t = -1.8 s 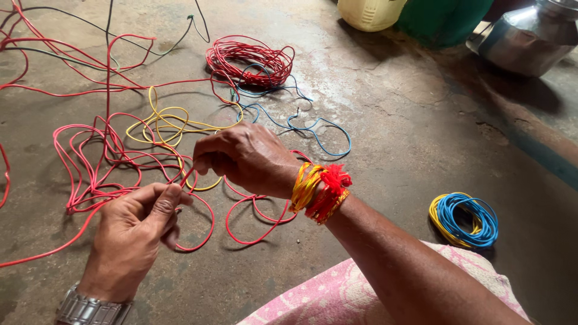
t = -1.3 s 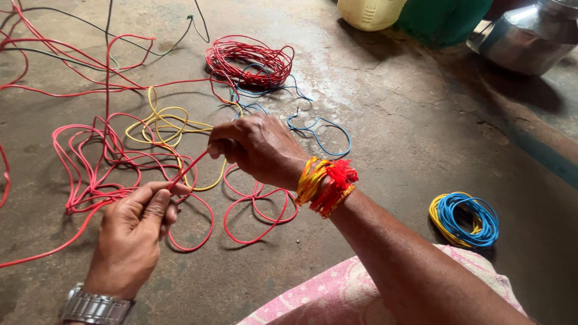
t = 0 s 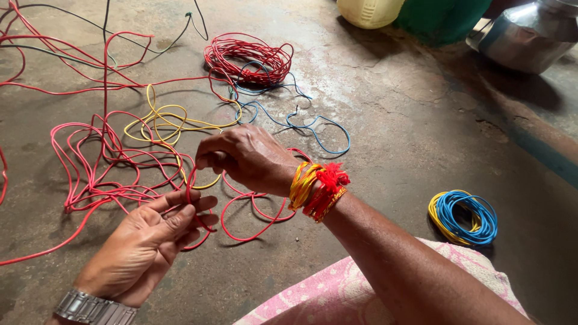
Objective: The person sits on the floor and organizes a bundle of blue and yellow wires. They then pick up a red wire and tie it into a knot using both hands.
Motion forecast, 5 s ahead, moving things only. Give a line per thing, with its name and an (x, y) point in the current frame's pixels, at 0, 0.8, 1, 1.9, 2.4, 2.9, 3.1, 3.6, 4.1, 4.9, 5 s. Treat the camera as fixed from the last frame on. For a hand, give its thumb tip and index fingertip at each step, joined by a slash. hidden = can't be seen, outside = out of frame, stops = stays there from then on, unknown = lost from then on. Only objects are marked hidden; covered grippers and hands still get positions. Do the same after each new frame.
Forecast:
loose red wire: (190, 185) (175, 165) (170, 168) (157, 204) (155, 230) (160, 224) (167, 227) (189, 208) (189, 212) (186, 204) (186, 202)
left hand: (183, 209)/(198, 197) (137, 185)/(164, 195) (121, 182)/(146, 180) (74, 177)/(94, 173) (102, 175)/(106, 179) (155, 189)/(165, 176) (169, 195)/(181, 181) (179, 197)/(199, 186) (186, 204)/(218, 189) (171, 195)/(215, 182) (170, 194)/(214, 180)
right hand: (215, 159)/(205, 160) (217, 168)/(209, 168) (212, 174)/(207, 176) (199, 221)/(198, 217) (205, 233)/(179, 233) (179, 240)/(176, 234) (173, 225)/(164, 203) (194, 179)/(190, 176) (199, 176)/(209, 171) (195, 168)/(203, 179) (196, 167)/(203, 177)

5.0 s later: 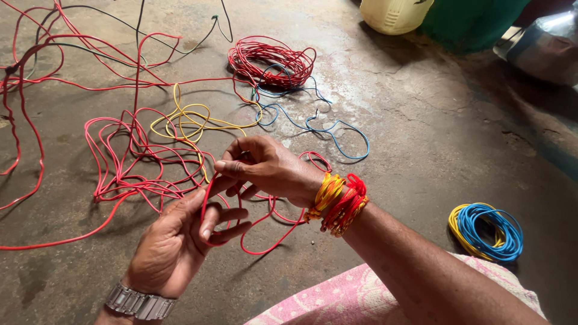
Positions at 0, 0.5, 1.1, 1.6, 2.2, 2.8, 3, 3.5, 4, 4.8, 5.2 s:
loose red wire: (207, 199) (215, 199) (222, 194) (222, 198) (219, 191) (204, 193) (211, 196) (219, 210) (225, 207) (227, 207) (241, 211)
left hand: (193, 190)/(234, 178) (201, 194)/(219, 208) (218, 200)/(232, 195) (213, 204)/(236, 191) (224, 210)/(231, 202) (210, 201)/(207, 202) (209, 210)/(208, 208) (222, 229)/(215, 215) (230, 224)/(223, 218) (229, 234)/(232, 222) (244, 224)/(245, 216)
right hand: (218, 165)/(224, 175) (221, 162)/(228, 167) (218, 169)/(233, 161) (221, 164)/(237, 157) (218, 166)/(237, 161) (206, 170)/(223, 166) (212, 170)/(226, 165) (222, 179)/(233, 176) (229, 177)/(239, 175) (236, 177)/(243, 173) (259, 178)/(263, 178)

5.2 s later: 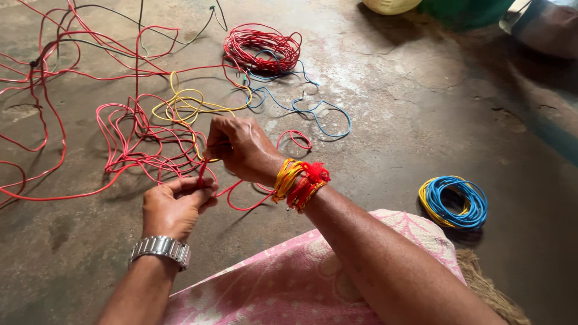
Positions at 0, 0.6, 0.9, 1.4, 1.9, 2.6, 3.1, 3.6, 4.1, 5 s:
loose red wire: (202, 175) (199, 174) (200, 176) (199, 173) (184, 171) (191, 170) (193, 171) (195, 171) (194, 174) (207, 193)
left hand: (208, 188)/(210, 182) (203, 201)/(207, 182) (210, 201)/(205, 182) (211, 196)/(205, 180) (191, 181)/(183, 177) (190, 188)/(191, 182) (201, 193)/(200, 189) (202, 194)/(195, 198) (200, 188)/(196, 194) (191, 178)/(193, 178)
right hand: (214, 147)/(217, 146) (201, 146)/(216, 142) (204, 149)/(218, 143) (203, 147)/(216, 141) (198, 146)/(212, 143) (202, 147)/(214, 141) (202, 145)/(213, 143) (203, 147)/(214, 143) (204, 152)/(217, 147) (201, 171)/(202, 166)

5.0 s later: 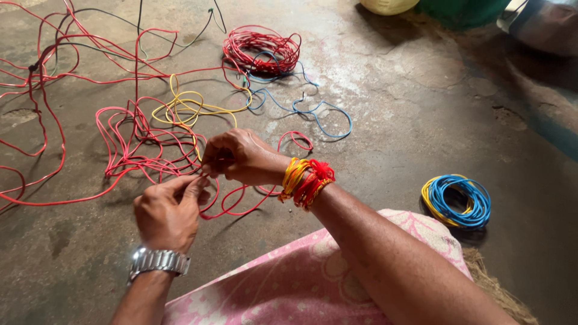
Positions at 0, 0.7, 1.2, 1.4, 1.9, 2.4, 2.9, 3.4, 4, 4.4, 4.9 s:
loose red wire: (215, 191) (213, 193) (216, 199) (223, 199) (217, 190) (214, 184) (223, 202) (222, 201) (212, 186) (212, 186) (216, 189)
left hand: (200, 177)/(201, 177) (191, 176)/(197, 177) (203, 174)/(211, 179) (207, 172)/(214, 180) (187, 167)/(194, 172) (180, 174)/(190, 178) (201, 173)/(205, 181) (206, 176)/(210, 186) (176, 168)/(187, 178) (174, 170)/(186, 180) (184, 181)/(197, 185)
right hand: (209, 170)/(210, 165) (208, 158)/(215, 162) (222, 167)/(218, 174) (223, 173)/(216, 176) (217, 168)/(216, 164) (214, 156)/(218, 161) (215, 176)/(214, 178) (217, 178)/(214, 181) (219, 166)/(215, 166) (217, 161)/(214, 161) (221, 162)/(214, 162)

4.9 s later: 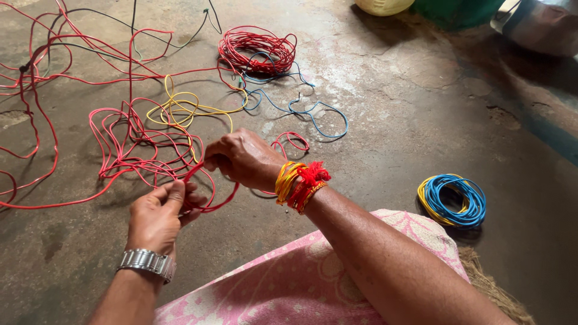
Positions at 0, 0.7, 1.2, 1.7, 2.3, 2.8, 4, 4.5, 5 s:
loose red wire: (211, 190) (213, 194) (209, 193) (207, 191) (207, 188) (218, 194) (215, 206) (211, 196) (208, 188)
left hand: (180, 182)/(192, 186) (195, 172)/(200, 179) (182, 168)/(192, 181) (176, 169)/(188, 180) (178, 173)/(192, 182) (199, 170)/(201, 172) (203, 174)/(200, 177) (187, 167)/(187, 169) (175, 168)/(180, 171)
right hand: (216, 162)/(209, 162) (207, 171)/(205, 169) (197, 167)/(208, 168) (201, 167)/(207, 169) (201, 159)/(207, 163) (214, 166)/(216, 172) (206, 189)/(200, 174) (207, 171)/(209, 173) (223, 167)/(207, 159)

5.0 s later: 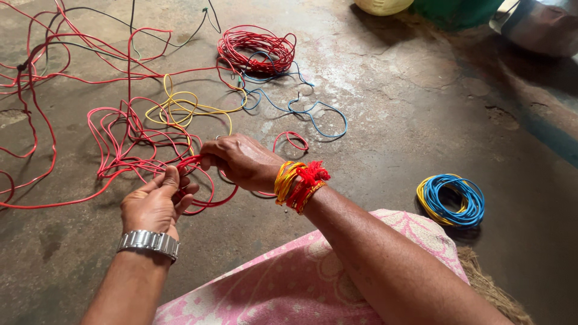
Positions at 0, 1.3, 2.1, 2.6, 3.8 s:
loose red wire: (208, 188) (217, 196) (212, 190) (216, 192) (212, 194)
left hand: (174, 168)/(179, 171) (197, 171)/(199, 173) (186, 169)/(187, 170) (195, 177)/(202, 178) (188, 167)/(190, 173)
right hand: (222, 167)/(206, 159) (213, 169)/(212, 167) (216, 161)/(216, 164) (223, 165)/(225, 166) (214, 170)/(216, 170)

